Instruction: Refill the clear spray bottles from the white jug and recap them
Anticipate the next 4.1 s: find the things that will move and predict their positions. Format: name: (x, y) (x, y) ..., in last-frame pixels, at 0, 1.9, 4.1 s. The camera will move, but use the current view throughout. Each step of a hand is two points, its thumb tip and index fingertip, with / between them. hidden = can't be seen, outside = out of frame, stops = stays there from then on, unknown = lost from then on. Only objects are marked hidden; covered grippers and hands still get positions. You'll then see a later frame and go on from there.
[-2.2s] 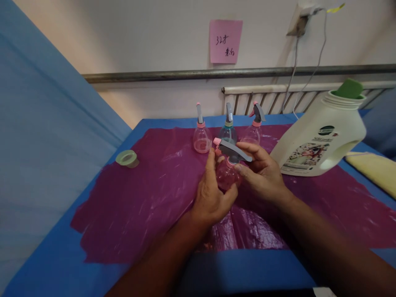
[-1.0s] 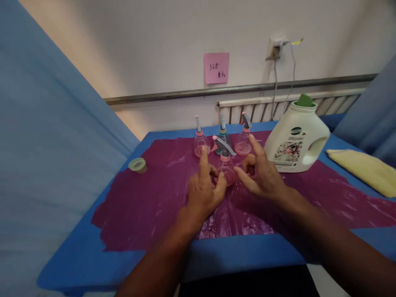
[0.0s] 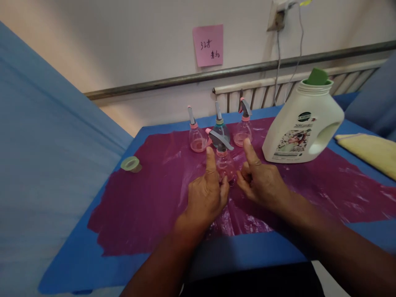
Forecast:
left hand: (223, 178)/(207, 151) (138, 225)/(134, 205) unknown

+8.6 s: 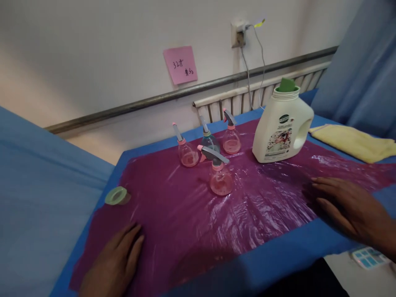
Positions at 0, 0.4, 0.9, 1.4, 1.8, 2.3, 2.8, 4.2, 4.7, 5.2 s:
clear pink spray bottle: (221, 181) (221, 181) (223, 180) (221, 182) (221, 182) (221, 182) (220, 181) (224, 179) (231, 178) (233, 175)
grey and pink spray head: (213, 156) (213, 156) (213, 154) (217, 159) (216, 162) (217, 160) (217, 158) (250, 124) (179, 203) (125, 263)
right hand: (315, 202)/(307, 191) (316, 191)/(310, 180) (214, 147)/(214, 141) (218, 170)/(218, 158) (222, 172)/(221, 149) (223, 173)/(223, 147) (222, 173)/(225, 145) (241, 154)/(249, 139) unknown

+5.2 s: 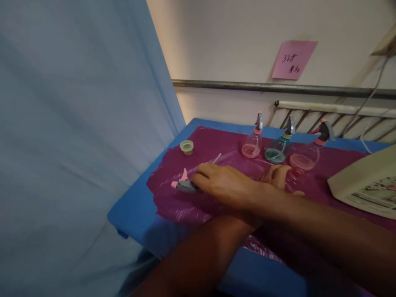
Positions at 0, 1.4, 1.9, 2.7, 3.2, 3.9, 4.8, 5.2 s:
clear pink spray bottle: (293, 181) (280, 173) (277, 175) (279, 174) (279, 173) (274, 149) (278, 150) (279, 150)
grey and pink spray head: (187, 184) (183, 171) (183, 171) (183, 171) (183, 171) (183, 171) hidden hidden
white jug with green spout: (370, 183) (370, 183) outside outside outside (383, 173) (391, 175) (386, 174)
left hand: (300, 197)/(294, 168) (283, 181)/(277, 159) (282, 180)/(273, 157) (284, 185)/(271, 152) (282, 181)/(273, 153) (277, 163)/(272, 135) (267, 160)/(286, 135) (266, 159)/(289, 136)
right hand: (205, 182)/(197, 184) outside unknown

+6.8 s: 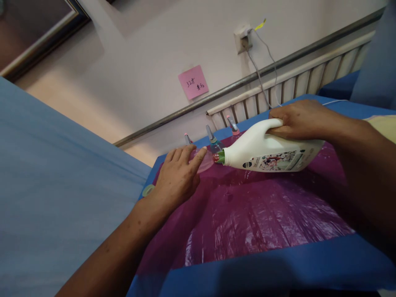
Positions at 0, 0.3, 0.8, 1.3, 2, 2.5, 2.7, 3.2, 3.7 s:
left hand: (193, 171)/(206, 150) (192, 170)/(206, 150) (192, 168)/(206, 149) (192, 168)/(206, 149) (193, 166)/(207, 147) (193, 165)/(208, 147) (193, 164)/(209, 147) (192, 161)/(211, 146) (196, 158)/(216, 145)

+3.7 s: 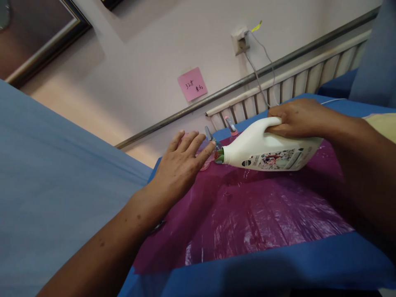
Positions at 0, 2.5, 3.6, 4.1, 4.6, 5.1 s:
clear pink spray bottle: (209, 161) (226, 184) (226, 178) (222, 179) stops
grey and pink spray head: hidden (165, 225) (159, 227) (166, 136) (206, 159) (210, 160)
white jug with green spout: (270, 147) (255, 178) stops
left hand: (195, 159)/(215, 145) (234, 191)/(219, 170) (229, 191)/(219, 171) (228, 190)/(216, 171) stops

